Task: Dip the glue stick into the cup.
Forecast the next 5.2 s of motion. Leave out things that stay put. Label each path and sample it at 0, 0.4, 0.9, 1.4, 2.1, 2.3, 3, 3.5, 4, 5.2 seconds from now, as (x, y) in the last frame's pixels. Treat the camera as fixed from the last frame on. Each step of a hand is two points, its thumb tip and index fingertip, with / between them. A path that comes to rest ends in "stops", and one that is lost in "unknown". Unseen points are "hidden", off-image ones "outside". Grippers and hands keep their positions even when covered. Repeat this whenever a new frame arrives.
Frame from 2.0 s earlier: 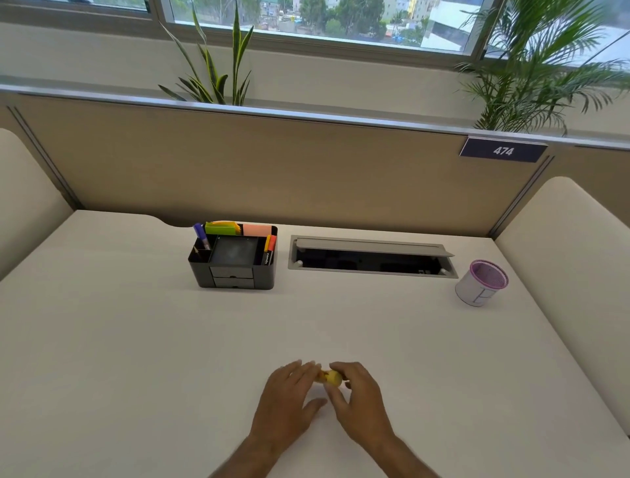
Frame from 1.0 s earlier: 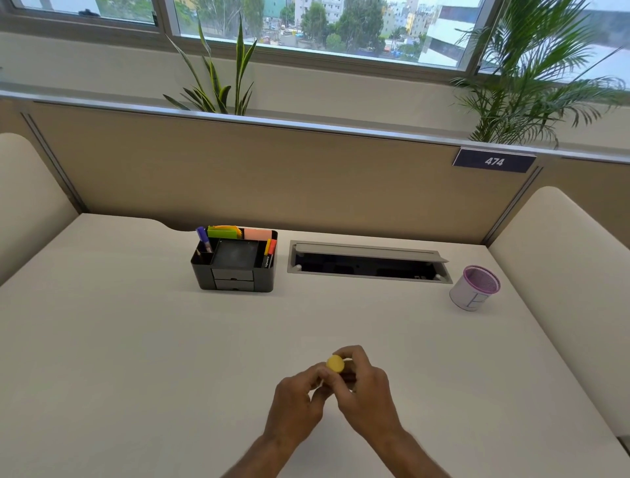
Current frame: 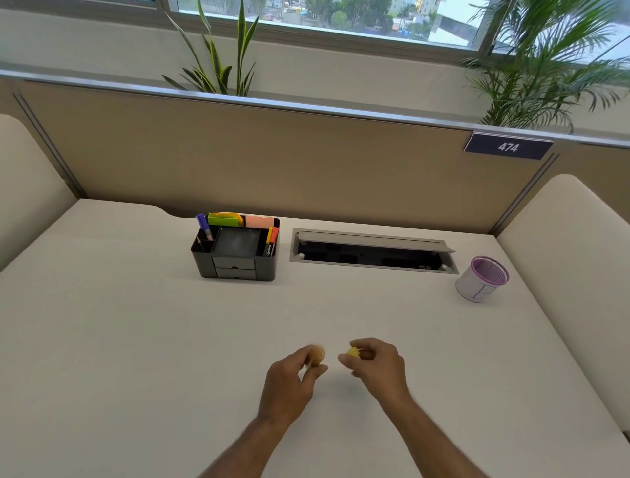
translucent yellow glue stick tube: (315, 356) (313, 358) (332, 350) (395, 328) (509, 275) (508, 272) (498, 265) (502, 261) (494, 266) (484, 254)
yellow glue stick cap: (353, 353) (341, 373) stops
left hand: (324, 368)/(321, 354) (322, 369)/(318, 357) (340, 361)/(340, 346) (408, 337)/(404, 323) (427, 342)/(407, 300) (426, 343)/(406, 304) (426, 342)/(406, 305) (425, 342)/(406, 304) (425, 342)/(406, 305) (429, 325)/(407, 292)
right hand: (340, 358)/(350, 346) (329, 378)/(345, 374) (332, 369)/(340, 345) (394, 343)/(396, 327) (508, 283)/(509, 277) (513, 281)/(516, 271) (504, 258)/(516, 249) (503, 256)/(531, 239) (501, 259)/(518, 246) (497, 254)/(500, 255)

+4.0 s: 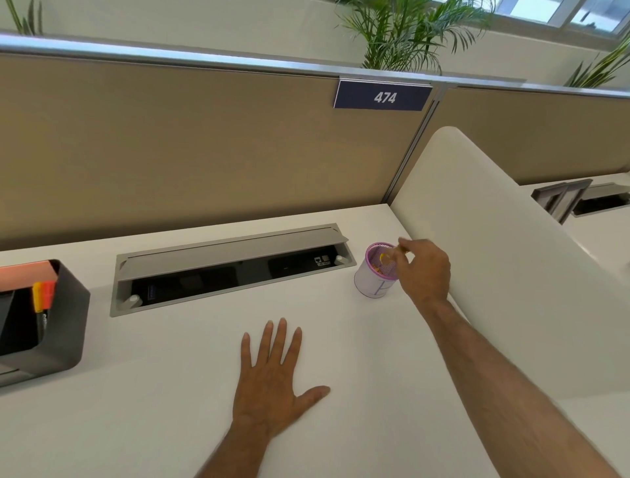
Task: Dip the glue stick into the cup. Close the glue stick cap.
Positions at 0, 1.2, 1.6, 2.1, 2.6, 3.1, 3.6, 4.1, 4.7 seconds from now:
translucent yellow glue stick tube: (390, 256) (375, 253) (274, 347) (123, 471) outside outside outside outside outside
left hand: (324, 386)/(296, 334) (322, 372)/(292, 320) (280, 371)/(266, 342) outside/(127, 461) outside outside outside outside outside
right hand: (396, 249)/(412, 228) (390, 252)/(394, 252) (282, 353)/(262, 366) outside/(203, 469) outside outside outside outside outside

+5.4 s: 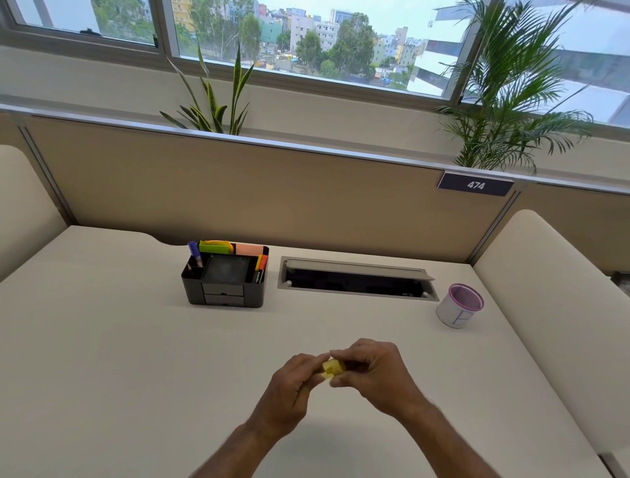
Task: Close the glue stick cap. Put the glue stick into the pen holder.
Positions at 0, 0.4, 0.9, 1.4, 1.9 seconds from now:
translucent yellow glue stick tube: (326, 372) (318, 366) (253, 290) (194, 262) hidden
yellow glue stick cap: (334, 367) (326, 360) (268, 284) (204, 255) (194, 272)
left hand: (321, 370)/(329, 352) (313, 366)/(321, 345) (248, 349)/(235, 331) (240, 359)/(225, 336) (239, 357)/(224, 334)
right hand: (331, 379)/(328, 353) (322, 371)/(319, 346) (266, 289)/(267, 271) (201, 258)/(202, 255) (185, 278)/(198, 273)

